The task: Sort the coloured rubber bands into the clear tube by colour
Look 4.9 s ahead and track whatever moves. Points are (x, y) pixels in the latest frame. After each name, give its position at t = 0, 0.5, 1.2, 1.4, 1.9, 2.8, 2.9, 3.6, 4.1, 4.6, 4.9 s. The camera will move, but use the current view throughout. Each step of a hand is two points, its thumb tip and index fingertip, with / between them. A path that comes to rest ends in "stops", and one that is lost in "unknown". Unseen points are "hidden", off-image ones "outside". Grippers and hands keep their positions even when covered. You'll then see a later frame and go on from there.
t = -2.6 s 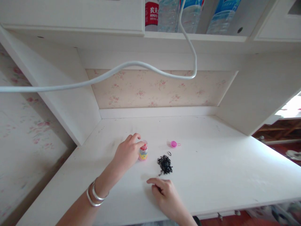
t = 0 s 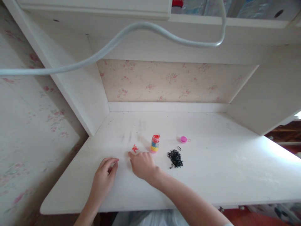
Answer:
red rubber band: (130, 153) (130, 154) (155, 137) (156, 136) hidden hidden hidden hidden hidden hidden hidden
red rubber band: hidden hidden hidden hidden hidden hidden hidden (134, 147) (135, 144) (156, 136) (160, 134)
left hand: (117, 163)/(118, 161) (118, 163)/(119, 161) (120, 164)/(121, 162) (120, 164)/(122, 162) (120, 164)/(122, 163) (122, 164)/(125, 163) (125, 162)/(128, 161) (134, 150)/(134, 150) (133, 146)/(135, 145) (154, 137)/(155, 135) (159, 135)/(160, 132)
right hand: (134, 162)/(132, 157) (136, 158)/(134, 160) (158, 137)/(155, 139) (158, 136)/(156, 137) (164, 141)/(159, 139) (166, 142)/(157, 137) (166, 141)/(157, 136) (173, 150)/(168, 146) (173, 157)/(166, 155) (171, 160)/(164, 158) (171, 160)/(164, 159)

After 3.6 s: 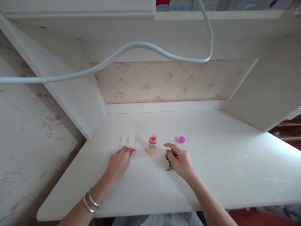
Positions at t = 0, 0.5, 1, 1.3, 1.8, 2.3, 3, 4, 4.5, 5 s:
red rubber band: (131, 149) (131, 147) (150, 138) (155, 136) hidden hidden hidden hidden hidden hidden
red rubber band: hidden hidden hidden hidden hidden (133, 149) (132, 152) (140, 151) (142, 153) (154, 134)
red rubber band: hidden hidden hidden hidden hidden (131, 150) (130, 150) (137, 150) (134, 148) (136, 151)
left hand: (130, 152)/(130, 152) (129, 148)/(131, 147) (148, 139)/(149, 137) (153, 136)/(154, 134) (137, 139)/(139, 138) (129, 149)/(130, 149) (127, 150)/(129, 152) (135, 149)/(138, 151) stops
right hand: (169, 151)/(163, 147) (168, 158)/(162, 156) (167, 162)/(160, 159) (167, 162)/(160, 161) (167, 162)/(160, 161) (138, 163)/(137, 155) (139, 157)/(137, 157) (143, 153)/(144, 156) (146, 154)/(145, 156) (159, 134)/(157, 137)

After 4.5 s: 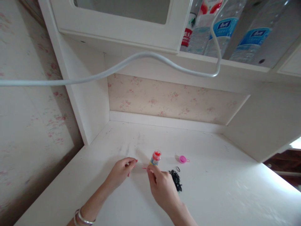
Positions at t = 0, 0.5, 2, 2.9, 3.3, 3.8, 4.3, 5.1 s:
red rubber band: (145, 168) (159, 149) hidden hidden hidden hidden hidden hidden
red rubber band: (137, 161) (138, 164) (139, 164) (141, 159) (157, 149) (160, 153) hidden hidden
red rubber band: (128, 175) (128, 175) (128, 175) (128, 175) (128, 175) (128, 175) (128, 175) (131, 165)
left hand: (137, 160)/(137, 165) (137, 161)/(138, 165) (138, 164)/(139, 164) (141, 158)/(141, 159) (156, 148)/(157, 150) (159, 147)/(160, 151) (127, 161)/(126, 162) (119, 184)/(121, 183)
right hand: (150, 169)/(148, 172) (165, 150)/(162, 153) (167, 160)/(157, 152) (166, 157)/(158, 154) (171, 154)/(163, 148) (179, 157)/(170, 154) (148, 180)/(142, 177) (134, 169)/(133, 172)

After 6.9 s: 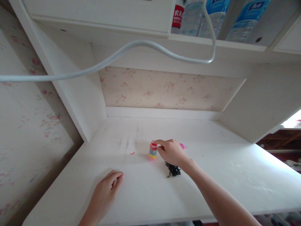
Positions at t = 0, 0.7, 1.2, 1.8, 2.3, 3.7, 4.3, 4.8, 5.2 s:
red rubber band: (133, 153) (133, 153) (136, 150) (153, 137) hidden hidden hidden hidden hidden
black rubber band: (177, 155) (177, 155) (177, 155) (177, 155) (177, 155) (160, 143) (153, 141) (154, 141) hidden
black rubber band: hidden hidden hidden hidden hidden (166, 168) (166, 169) (164, 162) (157, 141)
left hand: (123, 177)/(126, 175) (132, 156)/(133, 154) (136, 150)/(137, 152) (155, 137)/(156, 137) (154, 137)/(155, 137) (164, 169)/(166, 172) (165, 171)/(166, 172) (165, 163)/(166, 165) (154, 144)/(155, 143)
right hand: (161, 147)/(154, 144) (155, 150)/(154, 144) (153, 151)/(154, 143) (160, 148)/(158, 143) (185, 153)/(182, 152) (165, 146)/(163, 147) (156, 141)/(155, 144) (178, 149)/(175, 152) (180, 160)/(177, 161)

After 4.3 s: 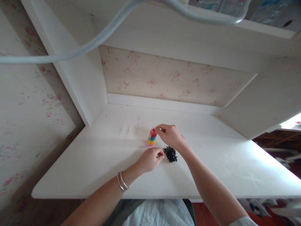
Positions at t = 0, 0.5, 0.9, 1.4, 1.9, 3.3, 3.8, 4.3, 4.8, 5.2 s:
black rubber band: (164, 155) (164, 148) (158, 128) (158, 129) hidden hidden hidden hidden hidden hidden
black rubber band: hidden hidden hidden hidden (175, 147) (166, 131) (154, 128) hidden hidden hidden
black rubber band: hidden hidden hidden hidden hidden hidden hidden (168, 153) (168, 147) (170, 145)
left hand: (163, 156)/(164, 157) (164, 149)/(165, 151) (155, 131)/(156, 130) (157, 127)/(157, 128) (152, 125)/(153, 126) (174, 158)/(173, 157) (170, 160)/(170, 159) (168, 155)/(167, 158) (167, 148)/(168, 150) (167, 146)/(169, 146)
right hand: (158, 129)/(156, 132) (178, 138)/(174, 141) (179, 148)/(175, 149) (180, 149)/(176, 149) (178, 150)/(175, 148) (171, 133)/(167, 133) (158, 129)/(154, 129) (168, 128)/(165, 129) (177, 149)/(173, 147) (178, 148)/(175, 150)

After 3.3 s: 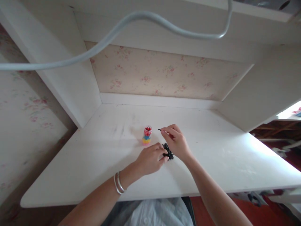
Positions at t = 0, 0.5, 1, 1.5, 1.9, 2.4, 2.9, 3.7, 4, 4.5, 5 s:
black rubber band: (159, 129) (147, 128) hidden hidden hidden hidden hidden hidden hidden hidden hidden
black rubber band: hidden hidden (163, 152) (162, 146) (164, 144) (149, 127) hidden hidden hidden hidden hidden
black rubber band: hidden hidden hidden (170, 145) (171, 145) (174, 143) (174, 142) (174, 140) (174, 141) (167, 132) (148, 128)
left hand: (168, 157)/(168, 156) (165, 158)/(166, 157) (163, 154)/(163, 157) (161, 147)/(163, 148) (161, 145)/(163, 145) (146, 130)/(147, 127) (144, 128)/(147, 127) (150, 134)/(150, 128) (149, 134)/(150, 130) (151, 133)/(152, 128) (149, 135)/(148, 125)
right hand: (164, 131)/(160, 131) (150, 128)/(147, 129) (161, 127)/(158, 127) (173, 147)/(169, 145) (174, 146)/(170, 148) (177, 143)/(174, 145) (178, 143)/(174, 144) (177, 143)/(174, 143) (177, 143)/(174, 144) (171, 135)/(167, 135) (153, 129)/(149, 131)

